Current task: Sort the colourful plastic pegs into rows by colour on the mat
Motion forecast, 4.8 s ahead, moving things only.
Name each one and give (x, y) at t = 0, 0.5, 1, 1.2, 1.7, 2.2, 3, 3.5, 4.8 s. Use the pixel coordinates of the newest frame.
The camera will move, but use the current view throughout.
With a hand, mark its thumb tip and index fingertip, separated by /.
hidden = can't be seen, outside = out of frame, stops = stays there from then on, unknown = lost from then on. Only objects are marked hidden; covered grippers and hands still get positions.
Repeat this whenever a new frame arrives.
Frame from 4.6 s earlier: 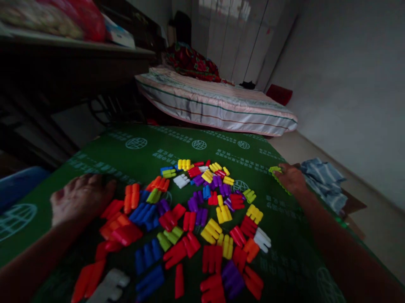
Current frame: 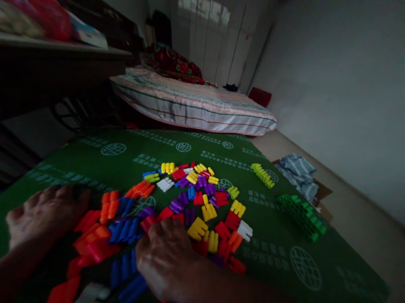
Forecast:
lime green peg: (233, 192) (233, 192) (233, 192) (233, 192) (233, 192) (233, 192) (233, 193) (233, 193) (241, 198)
right hand: (150, 269)/(148, 251) (139, 278)/(141, 269) (148, 272)/(149, 265) (168, 252)/(164, 251) (170, 255)/(164, 259) (170, 199)/(167, 195) (234, 196)/(231, 189) (234, 198)/(230, 192) (245, 202)/(241, 196)

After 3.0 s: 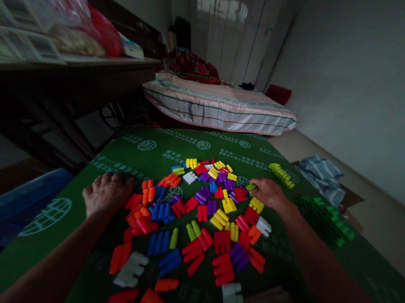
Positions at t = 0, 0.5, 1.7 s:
lime green peg: (251, 188) (251, 188) (259, 194)
right hand: (252, 191)/(249, 185) (252, 193)/(248, 187) (263, 197)/(259, 192)

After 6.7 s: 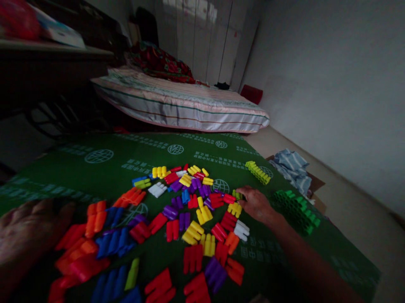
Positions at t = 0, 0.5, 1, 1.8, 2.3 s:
lime green double peg: (237, 194) (238, 196) (240, 199) (244, 206) (244, 206)
lime green single peg: (132, 274) (132, 274) (132, 274) (138, 279) (144, 273)
right hand: (240, 202)/(235, 194) (241, 202)/(236, 196) (245, 204)/(239, 199) (134, 293)/(137, 288) (135, 293)/(138, 284)

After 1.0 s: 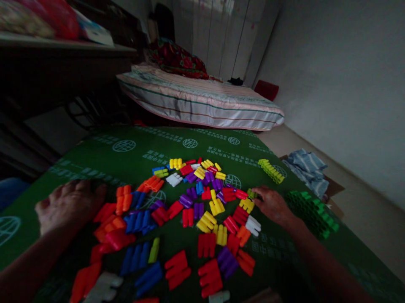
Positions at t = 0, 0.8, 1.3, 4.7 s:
lime green double peg: (252, 194) (256, 201) stops
lime green single peg: (154, 250) (158, 254) (162, 250) hidden
right hand: (256, 200)/(250, 194) (157, 263)/(158, 260) (157, 264)/(159, 258) (253, 158)/(253, 156)

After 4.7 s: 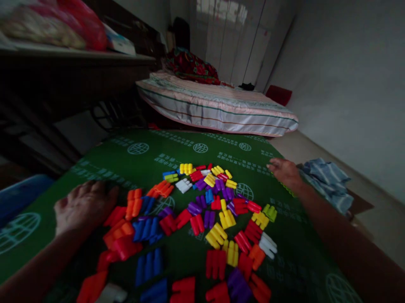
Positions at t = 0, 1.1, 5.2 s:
lime green peg: (172, 178) (237, 175) hidden
right hand: (267, 166)/(267, 164) (237, 178)/(232, 175) (294, 185)/(290, 172)

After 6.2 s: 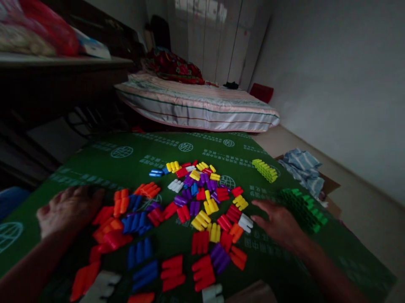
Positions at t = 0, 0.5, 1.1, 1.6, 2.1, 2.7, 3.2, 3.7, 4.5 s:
blue three-prong peg: (140, 252) (140, 252) (140, 252) (140, 252) (140, 252) (173, 259) (168, 276) stops
orange single peg: (141, 298) (141, 298) (141, 298) (148, 300) outside outside outside stops
orange double peg: (85, 279) (85, 279) hidden hidden hidden hidden hidden (130, 297) outside
left hand: (102, 187)/(92, 192) (95, 203)/(94, 203) (109, 260)/(114, 238) (132, 288)/(139, 265) outside/(157, 275) (176, 272)/(176, 245) (160, 247)/(165, 226) (135, 249)/(154, 231) (96, 209)/(101, 203)
right hand: (254, 214)/(250, 203) (242, 238)/(243, 220) (243, 238)/(242, 222) (243, 236)/(244, 220) (243, 235)/(243, 220) (244, 234)/(244, 220) (244, 236)/(243, 221) (245, 238)/(244, 223) (237, 239)/(237, 221)

